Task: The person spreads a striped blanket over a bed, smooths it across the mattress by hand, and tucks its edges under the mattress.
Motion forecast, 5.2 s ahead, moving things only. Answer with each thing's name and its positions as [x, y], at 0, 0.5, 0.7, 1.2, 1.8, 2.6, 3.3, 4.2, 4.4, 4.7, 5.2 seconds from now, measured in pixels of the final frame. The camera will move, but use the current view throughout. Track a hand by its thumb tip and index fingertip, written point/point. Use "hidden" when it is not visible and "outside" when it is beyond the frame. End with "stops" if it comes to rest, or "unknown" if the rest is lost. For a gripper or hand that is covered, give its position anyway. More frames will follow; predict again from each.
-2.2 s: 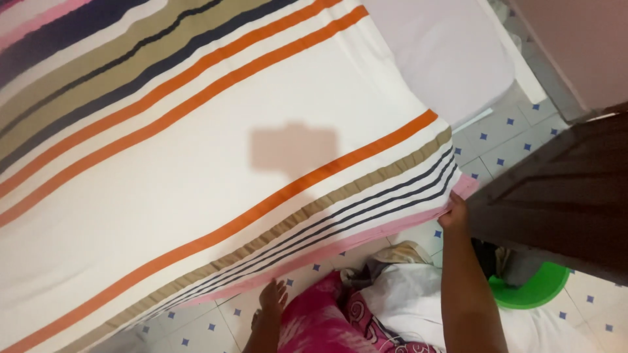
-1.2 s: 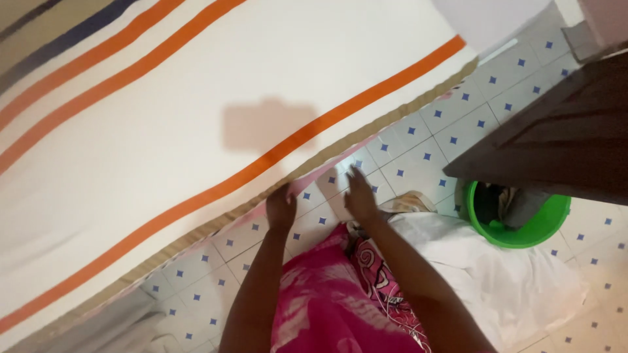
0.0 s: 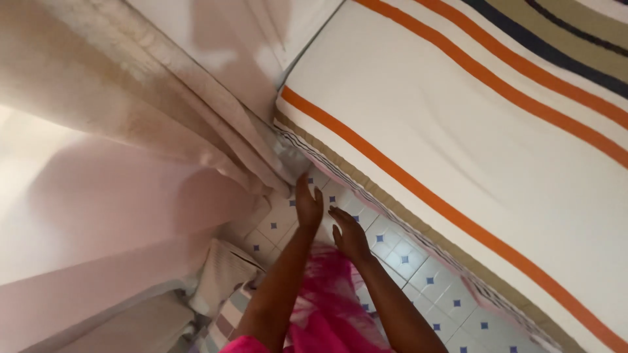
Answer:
striped blanket: [481, 123] [481, 123] [412, 150] [394, 178] [417, 186] [428, 180] [428, 181] [435, 189] [439, 200] [437, 204] [443, 207]
left hand: [317, 189]/[309, 173] [306, 171]/[309, 154] [300, 165]/[306, 150] [301, 161]/[305, 155] [322, 147]/[318, 148] [316, 186]/[318, 169] [314, 167]/[315, 158] [319, 157]/[314, 157] [312, 163]/[313, 157] [333, 210]/[341, 199] [356, 220]/[360, 203]
right hand: [336, 228]/[332, 211] [321, 200]/[323, 183] [319, 198]/[321, 182] [321, 199]/[327, 180] [322, 204]/[324, 186] [309, 186]/[322, 169] [320, 189]/[331, 172] [337, 213]/[347, 202] [347, 219]/[362, 208] [356, 219]/[362, 205] [358, 229]/[365, 215]

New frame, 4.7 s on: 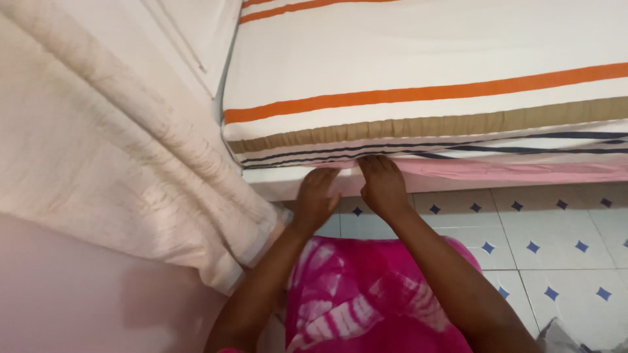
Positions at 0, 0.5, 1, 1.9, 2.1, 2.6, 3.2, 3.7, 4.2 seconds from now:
striped blanket: [427, 83] [435, 81] [451, 79] [439, 78] [433, 82] [440, 72] [431, 61] [410, 51] [433, 50]
left hand: [337, 193]/[334, 170] [368, 183]/[357, 164] [363, 169]/[357, 155] [455, 178]/[438, 157] [454, 176]/[438, 155] [459, 186]/[465, 160] [497, 174]/[476, 152] [506, 187]/[505, 159] [538, 176]/[537, 147]
right hand: [367, 185]/[361, 161] [378, 189]/[371, 163] [445, 180]/[438, 153] [485, 191]/[486, 166] [486, 193]/[488, 160] [474, 162]/[479, 147] [536, 189]/[546, 154] [523, 151]/[524, 140] [551, 170]/[550, 139]

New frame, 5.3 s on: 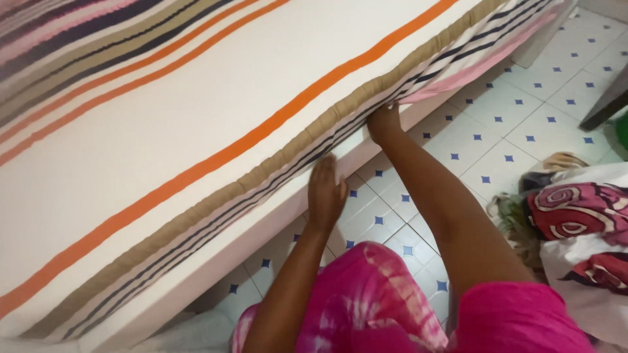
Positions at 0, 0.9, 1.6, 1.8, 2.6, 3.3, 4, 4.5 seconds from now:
striped blanket: [196, 118] [221, 120] [219, 81] [227, 59] [267, 32] [269, 54] [261, 50] [262, 46]
left hand: [344, 175]/[333, 154] [352, 168]/[338, 147] [357, 172]/[341, 164] [355, 175]/[338, 172] [347, 183]/[317, 183] [414, 128]/[410, 100] [425, 116]/[415, 98] [421, 125]/[414, 95]
right hand: [371, 118]/[372, 101] [377, 131]/[368, 116] [373, 136]/[367, 121] [368, 139]/[361, 125] [362, 158]/[351, 134] [432, 118]/[426, 96] [449, 108]/[440, 85] [423, 112]/[422, 87]

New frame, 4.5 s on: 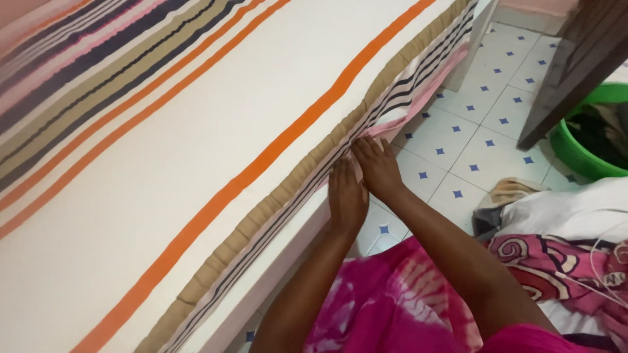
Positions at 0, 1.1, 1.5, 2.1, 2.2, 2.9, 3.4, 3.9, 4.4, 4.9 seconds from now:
striped blanket: [177, 142] [191, 144] [181, 145] [208, 141] [211, 146] [233, 106] [249, 72] [263, 66] [268, 64] [262, 68]
left hand: [362, 184]/[348, 158] [361, 174]/[341, 155] [359, 179]/[336, 161] [346, 170]/[338, 161] [347, 170]/[338, 162] [370, 159]/[373, 155] [430, 131]/[396, 108] [430, 122]/[399, 95] [417, 102]/[401, 91] [415, 104]/[402, 94]
right hand: [362, 167]/[355, 144] [383, 143]/[373, 124] [374, 123]/[371, 123] [378, 129]/[360, 119] [375, 129]/[359, 119] [375, 137]/[363, 121] [371, 140]/[372, 126] [378, 135]/[369, 120] [415, 109]/[419, 86] [428, 89]/[422, 66]

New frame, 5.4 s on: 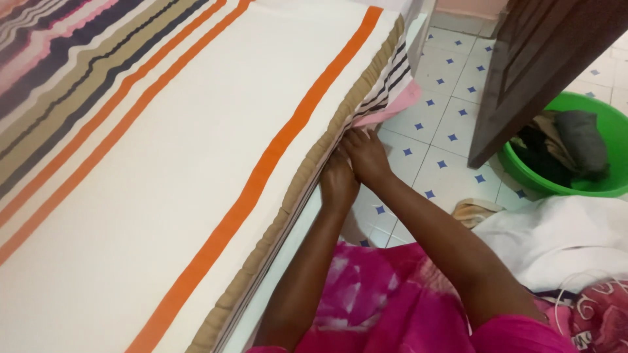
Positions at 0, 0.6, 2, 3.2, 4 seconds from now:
striped blanket: [172, 152] [180, 144] [217, 109] [219, 91] [216, 100]
left hand: [354, 170]/[338, 149] [371, 177]/[351, 142] [393, 124]/[374, 91] stops
right hand: [351, 157]/[341, 138] [387, 143]/[378, 123] [398, 107]/[387, 83] [404, 69]/[395, 56] [389, 92]/[380, 74]

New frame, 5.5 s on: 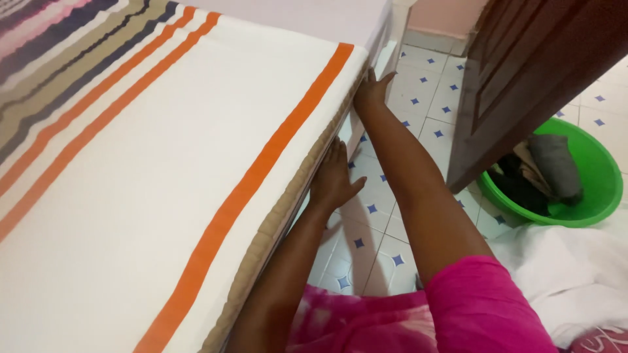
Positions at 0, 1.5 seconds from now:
striped blanket: [162, 162] [159, 192]
left hand: [364, 182]/[339, 142] [356, 213]/[336, 185]
right hand: [359, 107]/[360, 80] [394, 235]/[376, 215]

